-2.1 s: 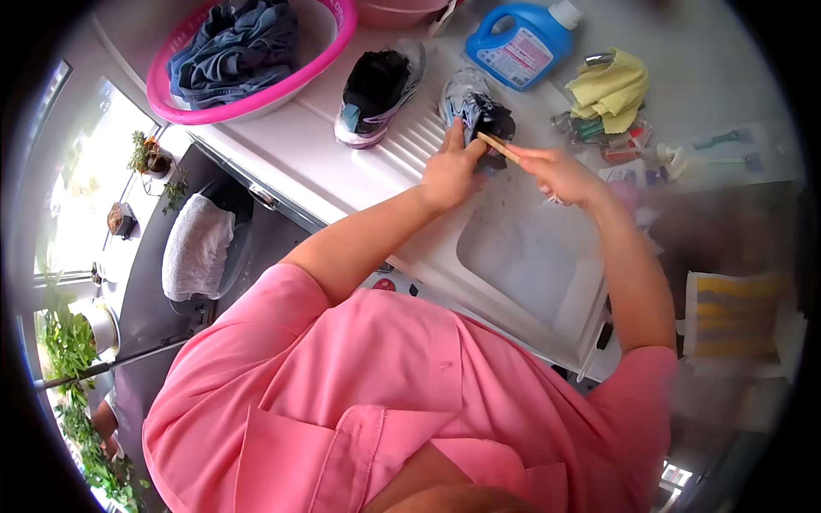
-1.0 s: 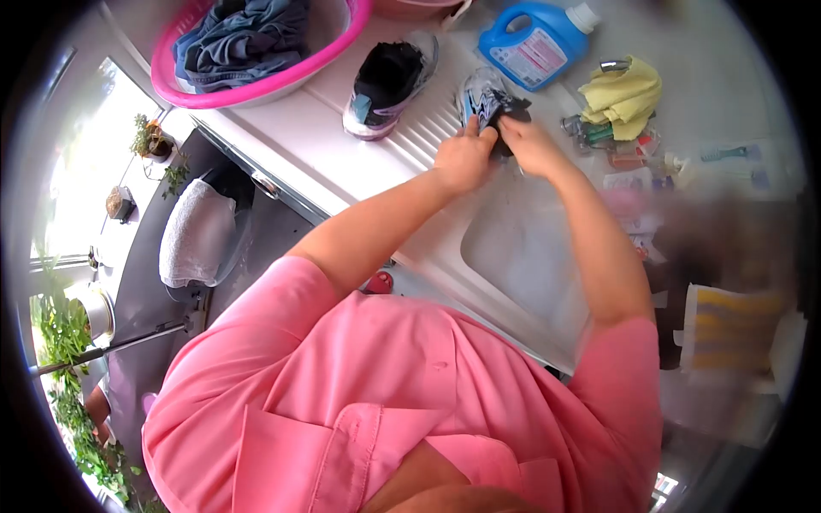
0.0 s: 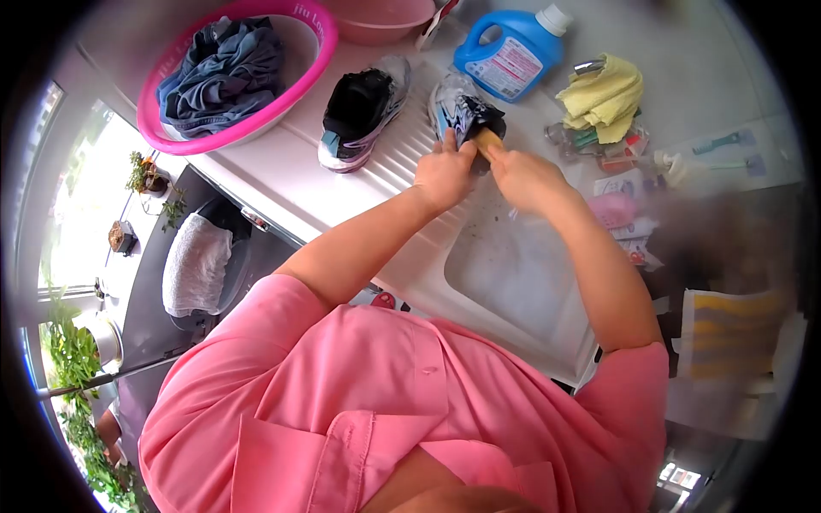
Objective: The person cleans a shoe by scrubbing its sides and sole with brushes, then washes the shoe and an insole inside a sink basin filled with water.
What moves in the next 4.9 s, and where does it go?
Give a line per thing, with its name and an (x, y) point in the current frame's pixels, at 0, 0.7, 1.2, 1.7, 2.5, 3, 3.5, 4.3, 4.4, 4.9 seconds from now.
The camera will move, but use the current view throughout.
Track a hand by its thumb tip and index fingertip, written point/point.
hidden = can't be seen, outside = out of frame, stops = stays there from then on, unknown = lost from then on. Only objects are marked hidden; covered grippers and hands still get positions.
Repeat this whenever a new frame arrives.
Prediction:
white and purple sneaker: (464, 113) (462, 107) (472, 111) (483, 114) (472, 148) (471, 160) (477, 171) (484, 148) (493, 153) (491, 158)
wooden brush with pink bristles: (489, 144) (474, 128) (494, 141) (496, 148) (496, 179) (498, 190) (494, 203) (505, 205) (514, 200) (521, 227)
left hand: (472, 175)/(466, 149) (467, 171)/(461, 143) (474, 167)/(470, 143) (471, 170)/(465, 149) (462, 133)/(456, 152) (485, 140)/(474, 151) (497, 155)/(477, 158) (484, 103)/(489, 132) (491, 111)/(495, 137) (486, 137)/(489, 152)
right hand: (496, 151)/(495, 153) (487, 138)/(480, 131) (502, 152)/(497, 152) (510, 156)/(504, 155) (488, 189)/(491, 162) (498, 204)/(495, 178) (494, 206)/(485, 194) (512, 222)/(494, 202) (519, 207)/(501, 192) (535, 205)/(517, 213)

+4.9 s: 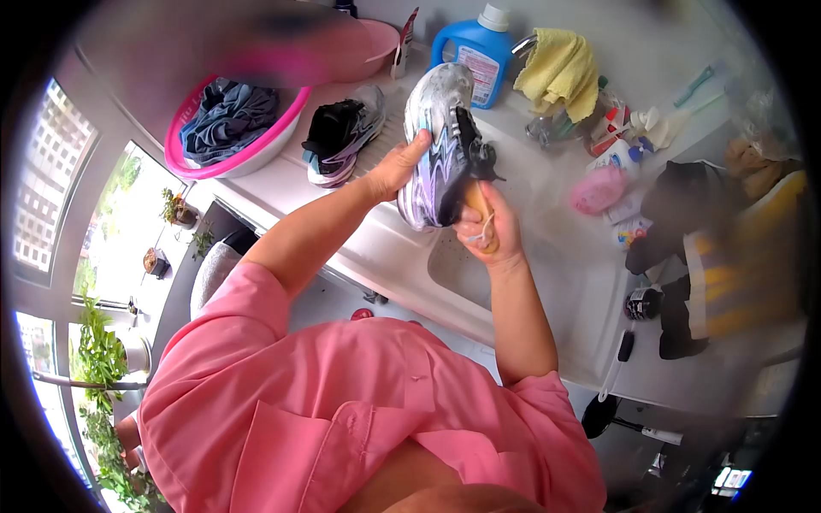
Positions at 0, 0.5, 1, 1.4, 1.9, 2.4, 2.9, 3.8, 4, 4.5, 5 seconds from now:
white and purple sneaker: (443, 149) (445, 133) (426, 142) (429, 138) (425, 120) (436, 117) (440, 139) (445, 140) (445, 137) stops
white and purple sneaker: (341, 136) (341, 136) (341, 136) (341, 136) (341, 136) (341, 136) (341, 136) (341, 136) (341, 136) (353, 146) (371, 150)
wooden brush with pink bristles: (476, 203) (456, 195) (479, 173) (475, 173) (444, 186) (468, 170) (486, 194) (483, 144) (483, 136) (378, 128) (408, 130)
left hand: (424, 127)/(447, 147) (428, 95)/(437, 124) (440, 115)/(436, 140) (434, 113)/(434, 128) (430, 102)/(437, 106) (454, 87)/(450, 102) (433, 108)/(446, 129) (423, 148)/(415, 155) (368, 142)/(365, 129) (358, 179)/(347, 163) (359, 117)/(356, 111)
right hand: (486, 179)/(468, 189) (463, 214)/(462, 184) (493, 201)/(479, 173) (478, 190)/(473, 164) (467, 206)/(453, 194) (478, 201)/(464, 175) (503, 208)/(486, 206) (452, 178)/(491, 150) (467, 175)/(499, 148) (414, 161)/(406, 144) (453, 166)/(443, 138)

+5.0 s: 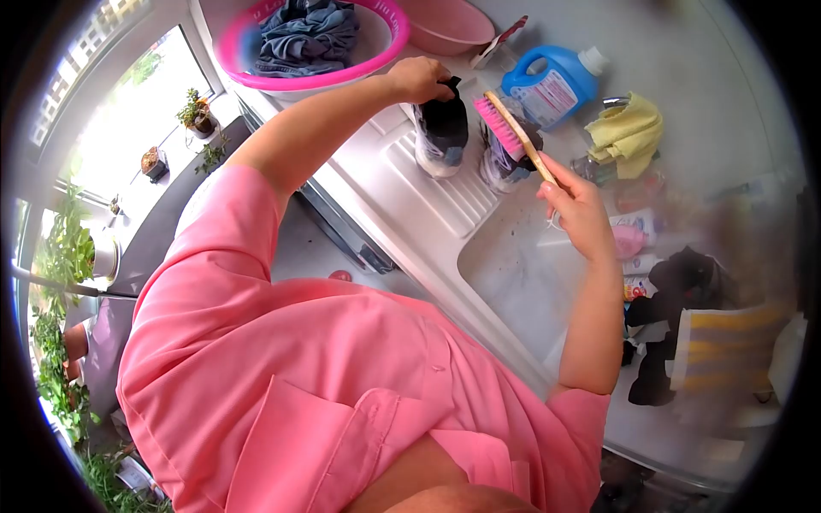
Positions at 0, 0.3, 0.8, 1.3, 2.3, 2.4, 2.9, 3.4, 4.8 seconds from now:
white and purple sneaker: (440, 128) (454, 148) (450, 131) (453, 114) (462, 114) (470, 130) (463, 131) (473, 109) (464, 124)
wooden brush with pink bristles: (516, 136) (486, 144) (477, 131) (479, 154) (493, 160) (499, 168) (494, 171) (507, 181) (497, 202)
left hand: (450, 95)/(446, 87) (469, 113)/(464, 103) (419, 114)/(426, 128) (448, 79)/(466, 112) (479, 94)/(467, 102) (487, 107)/(469, 114) (480, 106)/(480, 120) (483, 80)/(490, 99) (475, 101)/(470, 96)
right hand: (546, 186)/(540, 157) (517, 161)/(506, 144) (473, 135)/(467, 126) (488, 187)/(484, 162) (488, 184)/(487, 165) (495, 178)/(494, 168) (494, 177)/(487, 171) (516, 208)/(505, 182) (500, 223)/(487, 201)

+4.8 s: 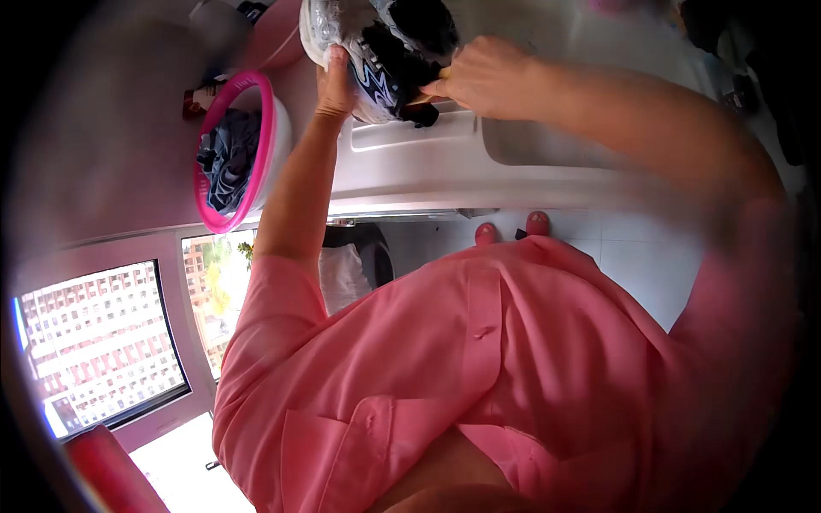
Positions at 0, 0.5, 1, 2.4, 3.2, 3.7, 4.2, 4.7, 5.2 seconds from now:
white and purple sneaker: (421, 23) (421, 23) (421, 23) (421, 23) (421, 23) (421, 23) (403, 15) (415, 11) (449, 1)
white and purple sneaker: (366, 62) (392, 57) (376, 70) (376, 75) (369, 65) (334, 84) stops
wooden brush with pink bristles: (434, 85) (449, 104) (436, 65) hidden (506, 40) (501, 39) (420, 5) (437, 9) (451, 13)
left hand: (331, 51)/(341, 45) (381, 35)/(365, 52) (336, 56)/(364, 62) (339, 49)/(371, 66) (334, 56)/(363, 62) (285, 111)/(269, 106) (439, 48)/(429, 31) (447, 50)/(434, 32) (461, 53)/(449, 41)
right hand: (457, 96)/(428, 93) (469, 125)/(439, 110) (450, 91)/(423, 69) (417, 65)/(422, 67) (534, 80)/(531, 60) (527, 58)/(520, 49) outside (439, 10)/(443, 7) (466, 10)/(476, 8)

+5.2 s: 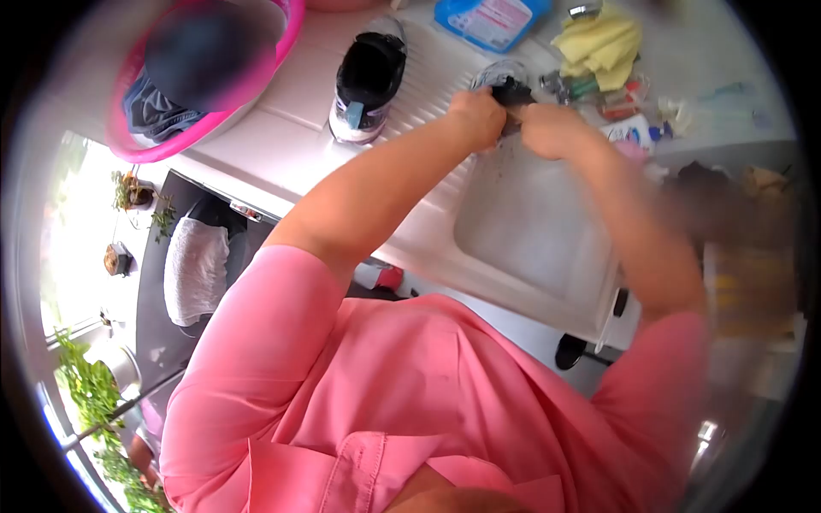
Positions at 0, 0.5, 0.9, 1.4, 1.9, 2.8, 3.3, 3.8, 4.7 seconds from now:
white and purple sneaker: (503, 87) (509, 100) (513, 143) (454, 87) (445, 84) (442, 111) (440, 130) (426, 95) (423, 102)
wooden brush with pink bristles: (516, 113) (533, 161) (544, 199) hidden hidden hidden (577, 220) (535, 140) (493, 106)
left hand: (490, 144)/(486, 125) (503, 162)/(508, 154) (494, 198)/(499, 197) (468, 147)/(465, 146) (451, 142)/(456, 146) (419, 142)/(432, 144) (474, 172)/(467, 162) (475, 107)/(470, 105) (458, 95)/(473, 99)
right hand: (532, 125)/(533, 125) (541, 147)/(538, 132) (546, 210)/(536, 192) (499, 149)/(494, 127) (493, 136)/(484, 128) (548, 229)/(546, 210) (572, 238)/(570, 222) (525, 182)/(534, 153) (491, 145)/(505, 114)

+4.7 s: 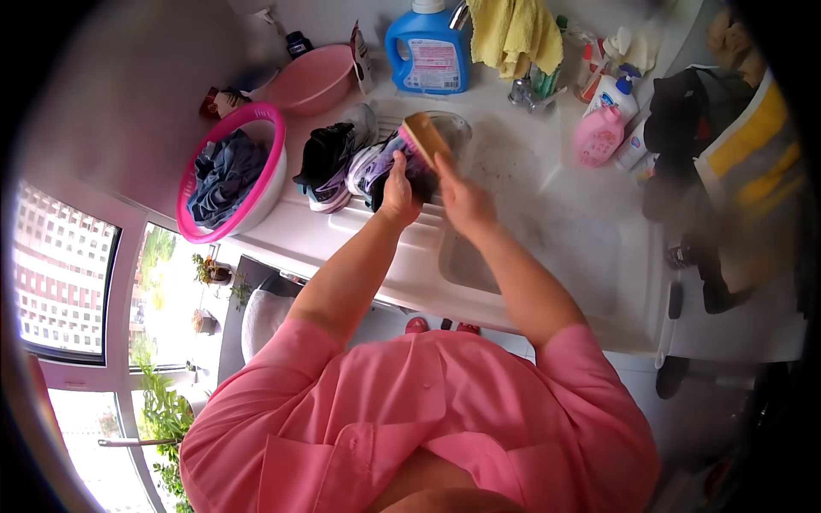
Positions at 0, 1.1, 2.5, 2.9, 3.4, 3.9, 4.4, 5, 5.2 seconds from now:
white and purple sneaker: (400, 162) (403, 172) (393, 195) (404, 190) (405, 189) (404, 191) (398, 185) (386, 178) (386, 179)
wooden brush with pink bristles: (427, 144) (421, 150) (452, 141) (448, 138) (432, 160) (440, 152) (449, 161) (416, 174) (418, 120)
left hand: (400, 147)/(424, 144) (432, 176)/(439, 187) (416, 188)/(406, 194) (420, 178)/(419, 175) (414, 178)/(420, 180) (416, 176)/(422, 178) (411, 160)/(417, 161) (380, 158)/(388, 158) (383, 160)/(392, 162)
right hand: (442, 177)/(441, 145) (439, 188)/(437, 157) (457, 176)/(452, 152) (452, 171)/(444, 146) (443, 199)/(430, 170) (449, 182)/(440, 156) (442, 182)/(448, 163) (413, 208)/(424, 178) (419, 139)/(423, 119)

